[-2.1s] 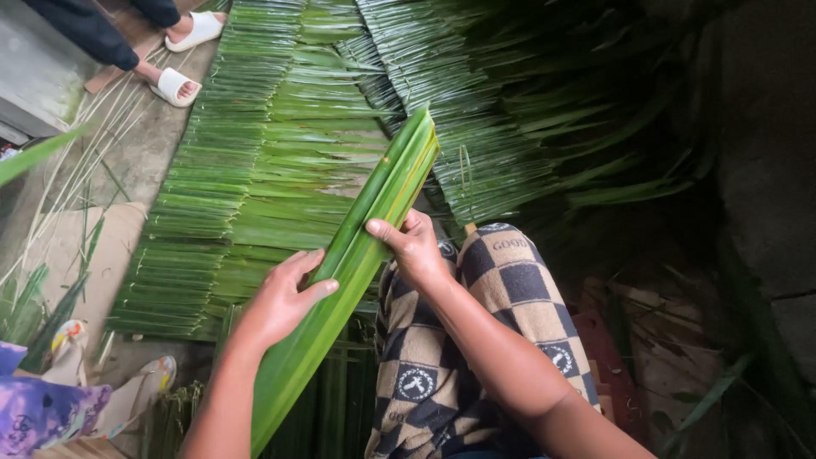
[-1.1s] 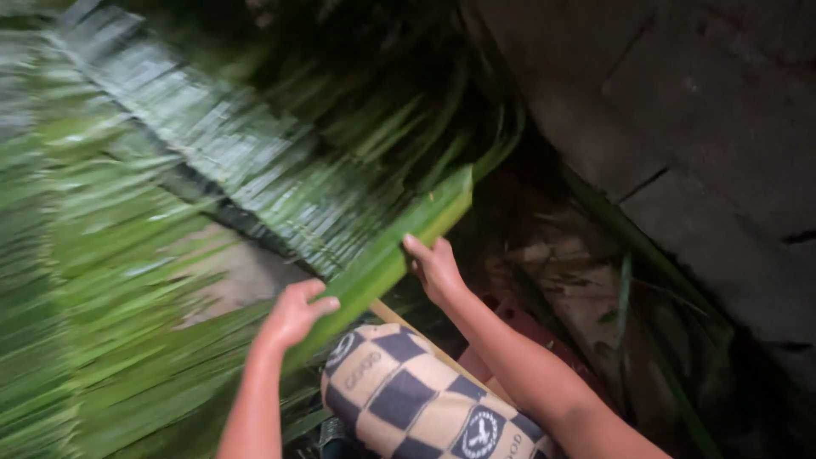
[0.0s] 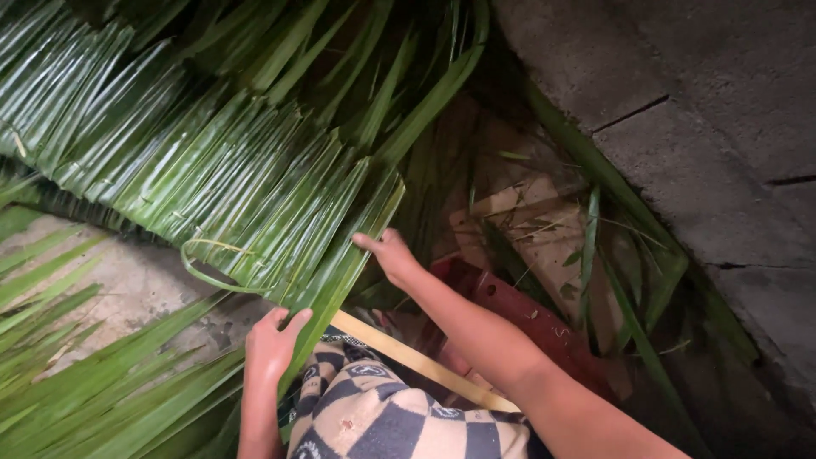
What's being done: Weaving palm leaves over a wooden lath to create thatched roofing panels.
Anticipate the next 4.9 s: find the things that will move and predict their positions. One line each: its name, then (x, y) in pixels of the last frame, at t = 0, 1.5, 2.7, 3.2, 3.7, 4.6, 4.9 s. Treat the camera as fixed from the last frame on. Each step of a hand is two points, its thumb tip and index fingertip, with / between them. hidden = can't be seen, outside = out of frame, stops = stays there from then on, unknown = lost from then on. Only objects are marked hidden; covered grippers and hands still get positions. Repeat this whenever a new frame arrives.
long green palm leaf: (337, 280) (331, 283) (332, 286) (327, 303) (310, 298) (316, 281) (312, 289)
left hand: (306, 316)/(290, 322) (295, 313)/(286, 313) (306, 324)/(304, 319) (293, 316)/(284, 308) (295, 317)/(280, 313) (288, 315)/(277, 313) (289, 318)/(284, 323)
right hand: (359, 242)/(356, 238) (358, 228)/(363, 230) (353, 252)/(343, 227) (350, 265)/(356, 264) (329, 262)/(334, 257) (334, 240)/(335, 240) (327, 254)/(331, 249)

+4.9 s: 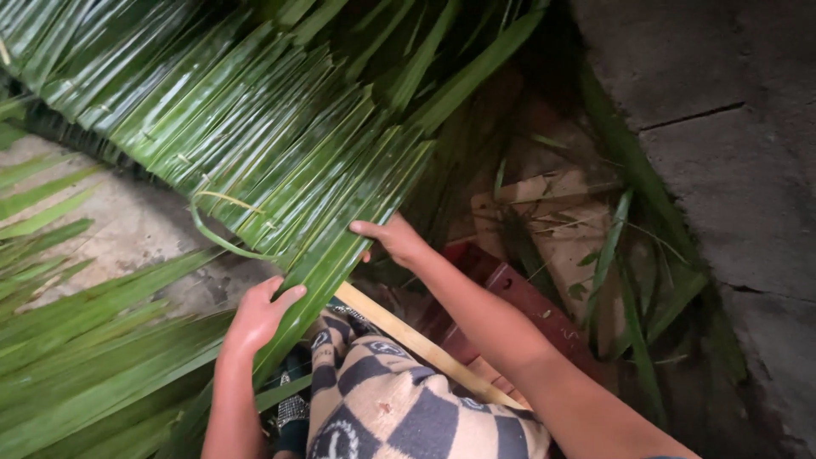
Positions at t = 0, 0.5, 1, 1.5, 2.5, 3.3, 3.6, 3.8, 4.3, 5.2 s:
long green palm leaf: (331, 261) (333, 258) (333, 260) (336, 269) (331, 260) (345, 242) (347, 238) (351, 232) (361, 225) (376, 214)
left hand: (305, 290)/(297, 293) (314, 284)/(296, 282) (317, 288)/(298, 284) (285, 286)/(267, 280) (302, 286)/(281, 285) (301, 289)/(278, 285) (300, 288)/(279, 287) (300, 303)/(278, 290) (351, 266)/(316, 262) (342, 269)/(336, 264)
right hand: (352, 227)/(355, 222) (353, 225)/(356, 221) (353, 225)/(356, 222) (370, 235)/(372, 230) (353, 228)/(355, 223) (326, 259)/(336, 237) (328, 255)/(339, 235) (330, 252)/(343, 229) (337, 243)/(350, 230) (490, 131)/(477, 127)

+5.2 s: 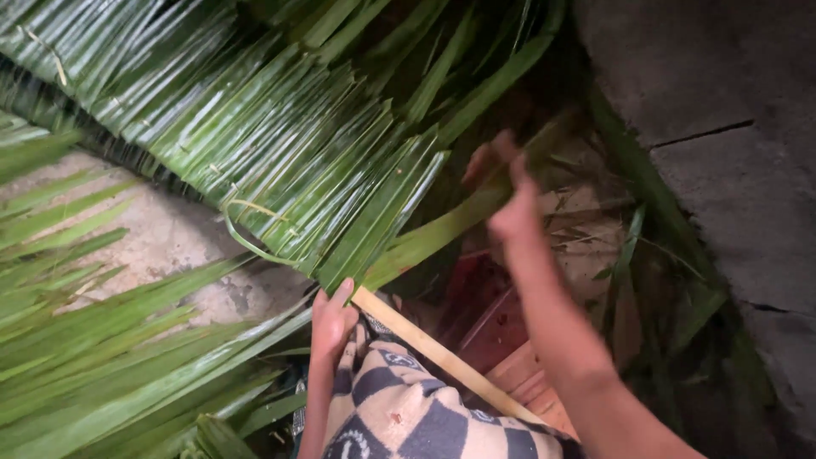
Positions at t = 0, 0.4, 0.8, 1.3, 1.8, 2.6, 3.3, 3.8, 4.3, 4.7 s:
long green palm leaf: (385, 229) (386, 226) (393, 221) (407, 242) (401, 234) (382, 229) (385, 234) (389, 226) (391, 230) (367, 220)
left hand: (350, 283)/(344, 277) (348, 281)/(343, 272) (339, 282)/(338, 275) (335, 280)/(331, 280) (332, 280)/(339, 280) (322, 270)/(329, 277) (326, 273)/(329, 284) (328, 274)/(328, 287) (321, 283)/(336, 289) (301, 269)/(318, 274)
right hand: (500, 152)/(488, 146) (367, 265)/(371, 254) (352, 248)/(376, 242) (376, 264)/(381, 264) (376, 258)/(381, 251) (381, 265)/(384, 266) (365, 275)/(370, 293) (367, 269)/(376, 247) (369, 243)/(390, 246) (345, 236)/(358, 233)

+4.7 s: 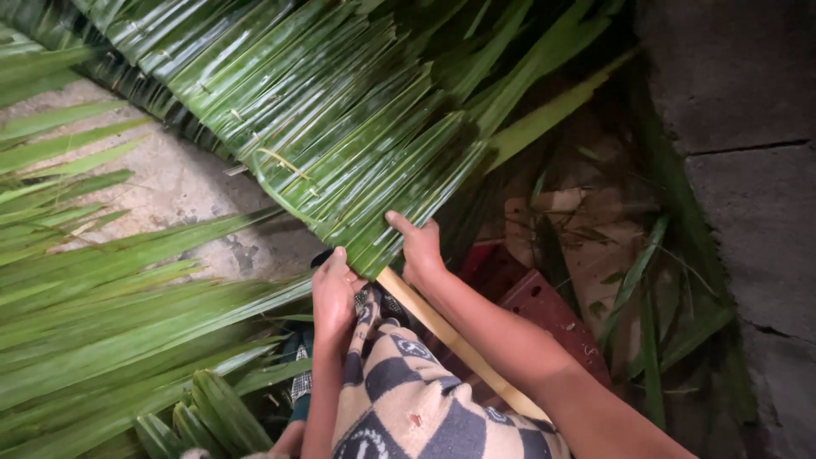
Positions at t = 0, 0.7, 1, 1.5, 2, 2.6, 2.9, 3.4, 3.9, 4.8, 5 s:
left hand: (341, 246)/(356, 253) (347, 253)/(354, 257) (352, 261)/(362, 266) (368, 276)/(376, 287) (352, 261)/(363, 271) (366, 249)/(357, 237) (364, 245)/(355, 237) (361, 239)/(355, 233) (361, 237)/(353, 234) (357, 237)/(349, 233) (354, 234)/(345, 230)
right hand: (388, 217)/(401, 216) (390, 219)/(407, 218) (394, 222)/(410, 222) (393, 220)/(410, 218) (392, 223)/(413, 210) (383, 225)/(399, 204) (392, 227)/(399, 232) (382, 227)/(388, 229) (509, 123)/(510, 126) (433, 202)/(437, 213) (424, 217)/(433, 222)

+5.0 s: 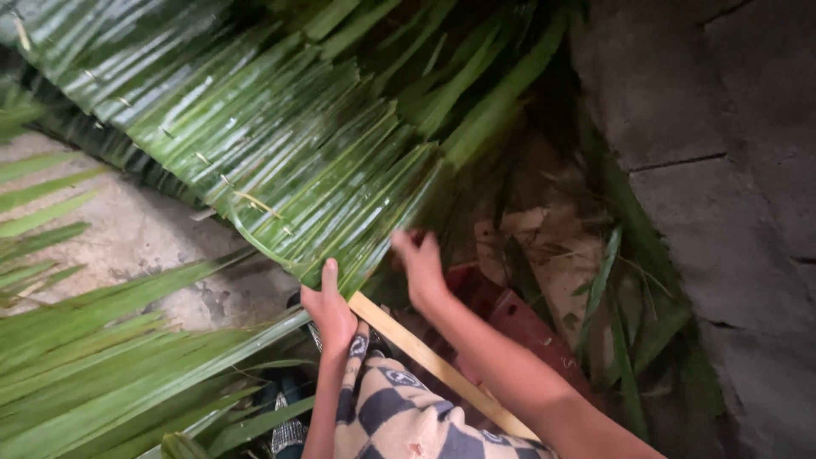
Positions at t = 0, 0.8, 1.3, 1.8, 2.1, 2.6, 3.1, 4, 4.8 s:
left hand: (329, 258)/(320, 254) (321, 257)/(315, 253) (313, 258)/(316, 255) (342, 284)/(338, 277) (343, 282)/(332, 275) (355, 291)/(341, 276) (341, 263)/(329, 256) (326, 254)/(319, 249) (285, 259)/(275, 250)
right hand: (396, 235)/(405, 239) (335, 264)/(355, 249) (334, 257)/(356, 243) (337, 249)/(354, 241) (337, 261)/(350, 248) (335, 257)/(354, 239) (351, 262)/(359, 256) (351, 263)/(357, 261) (333, 251)/(353, 247)

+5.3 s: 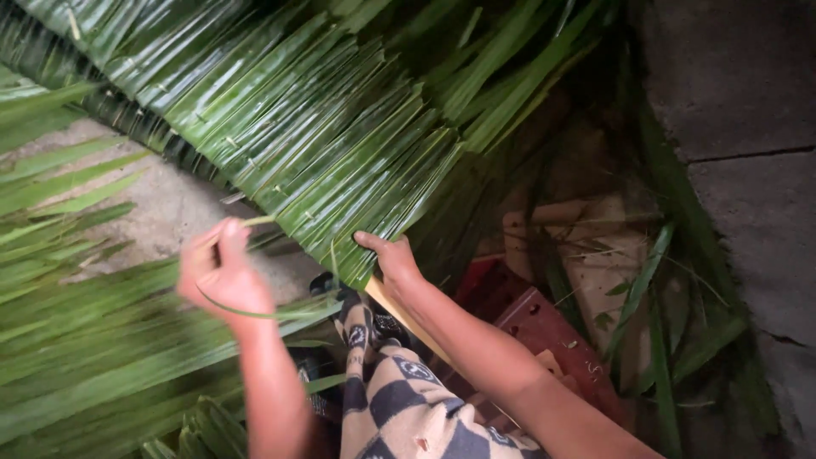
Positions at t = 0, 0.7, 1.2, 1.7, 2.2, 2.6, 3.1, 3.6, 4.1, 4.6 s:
thin green stitching strip: (210, 278) (382, 282) (420, 269) (447, 215) (378, 262) (351, 247) (358, 251) (344, 245) (379, 245) (368, 246)
left hand: (253, 221)/(256, 230) (345, 251)/(344, 254) (347, 241)/(345, 250) (360, 239)/(357, 247) (350, 247)/(351, 254) (352, 251)/(347, 259) (346, 247)/(341, 256) (350, 263)/(351, 258) stops
right hand: (348, 236)/(369, 233) (361, 241)/(373, 238) (366, 235)/(376, 233) (356, 234)/(364, 231) stops

